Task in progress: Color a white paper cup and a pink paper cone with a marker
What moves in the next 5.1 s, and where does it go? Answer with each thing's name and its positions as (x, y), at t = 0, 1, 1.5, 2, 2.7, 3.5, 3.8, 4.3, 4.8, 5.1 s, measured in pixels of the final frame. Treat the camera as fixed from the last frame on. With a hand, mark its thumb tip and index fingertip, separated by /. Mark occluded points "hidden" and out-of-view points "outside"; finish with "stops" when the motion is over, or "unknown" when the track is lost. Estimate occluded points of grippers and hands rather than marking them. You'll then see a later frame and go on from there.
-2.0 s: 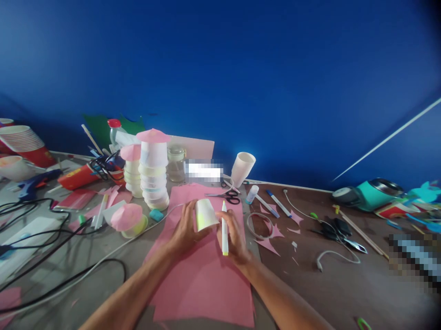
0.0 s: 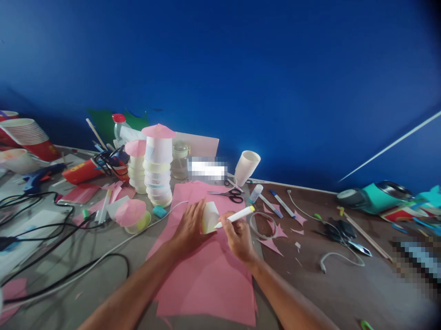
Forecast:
white marker with yellow end: (235, 217) (240, 214) (242, 212) (241, 211) (242, 212) (240, 227) (228, 230) (223, 233) (239, 225) (238, 222)
right hand: (223, 217)/(218, 226) (229, 212)/(225, 222) (232, 209)/(226, 218) (231, 209)/(226, 217) (233, 209)/(228, 218) (230, 214)/(228, 208) (224, 224)/(216, 214) (222, 226)/(209, 218) (232, 216)/(220, 220) (230, 215)/(221, 227)

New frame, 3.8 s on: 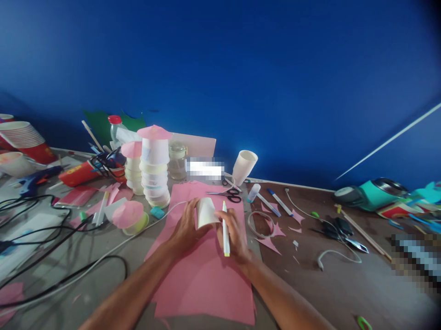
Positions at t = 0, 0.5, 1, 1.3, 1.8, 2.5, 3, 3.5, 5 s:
white marker with yellow end: (225, 230) (221, 233) (236, 224) (235, 222) (233, 224) (235, 221) (237, 220) (237, 219) (237, 216)
left hand: (212, 222)/(198, 199) (212, 226)/(198, 196) (214, 226)/(206, 203) (212, 226)/(207, 205) (211, 226)/(207, 205) (211, 227)/(207, 205) (212, 227)/(208, 205) (213, 228)/(207, 204) (212, 228)/(205, 203)
right hand: (221, 224)/(213, 214) (219, 226)/(206, 218) (229, 216)/(218, 220) (227, 214)/(218, 227) (223, 217)/(217, 230) (223, 216)/(218, 227) (227, 213)/(220, 226) (229, 211)/(223, 225) (229, 208)/(223, 221)

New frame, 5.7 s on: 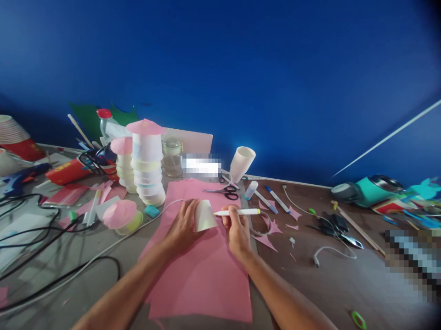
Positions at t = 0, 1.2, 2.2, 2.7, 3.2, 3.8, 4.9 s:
white marker with yellow end: (238, 213) (216, 234) (229, 218) (231, 216) (228, 217) (229, 217) (241, 211)
right hand: (230, 203)/(222, 214) (214, 226)/(202, 221) (217, 214)/(210, 225) (220, 211)/(212, 221) (217, 215)/(214, 226) (219, 212)/(216, 223) (233, 205)/(224, 199)

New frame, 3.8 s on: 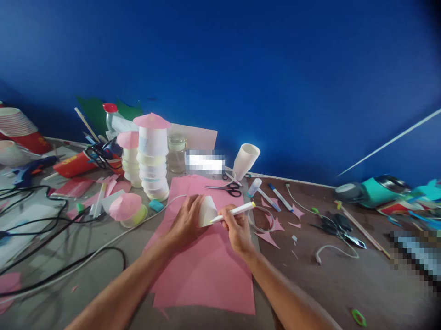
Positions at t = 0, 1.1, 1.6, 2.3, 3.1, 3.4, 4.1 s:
white marker with yellow end: (233, 213) (244, 208) (228, 219) (237, 211) stops
right hand: (223, 207)/(219, 219) (237, 201)/(228, 196) (222, 220)/(216, 207) (234, 203)/(223, 212) (224, 205)/(222, 218) (230, 202)/(225, 215) (229, 204)/(225, 216)

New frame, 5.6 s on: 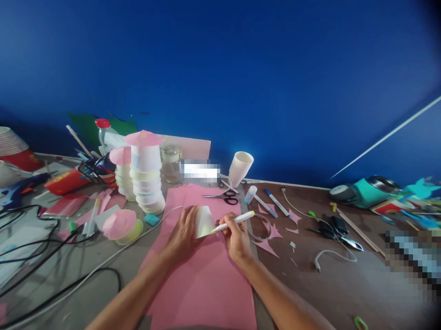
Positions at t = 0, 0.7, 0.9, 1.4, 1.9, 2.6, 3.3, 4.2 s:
white marker with yellow end: (233, 222) (234, 221) (233, 219) (236, 229) (220, 238) (232, 218) (228, 222) (232, 221)
right hand: (225, 215)/(224, 227) (225, 214)/(226, 228) (225, 212)/(224, 223) (223, 220)/(223, 211) (217, 231)/(207, 222) (223, 218)/(217, 226) (216, 224)/(212, 231) (220, 220)/(214, 227)

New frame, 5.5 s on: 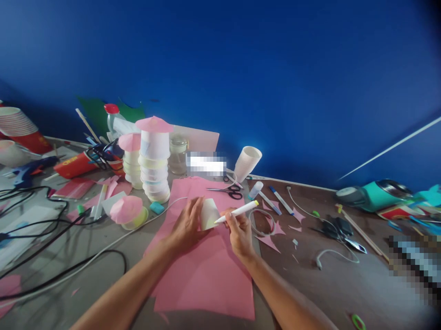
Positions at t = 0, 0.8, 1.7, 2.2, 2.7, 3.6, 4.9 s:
white marker with yellow end: (237, 212) (236, 212) (227, 223) (218, 229) (236, 214) (234, 215) (238, 209)
right hand: (227, 212)/(222, 220) (228, 212)/(222, 219) (224, 222)/(220, 207) (218, 224)/(207, 215) (228, 213)/(218, 219) (228, 211)/(225, 218) (230, 206)/(227, 214)

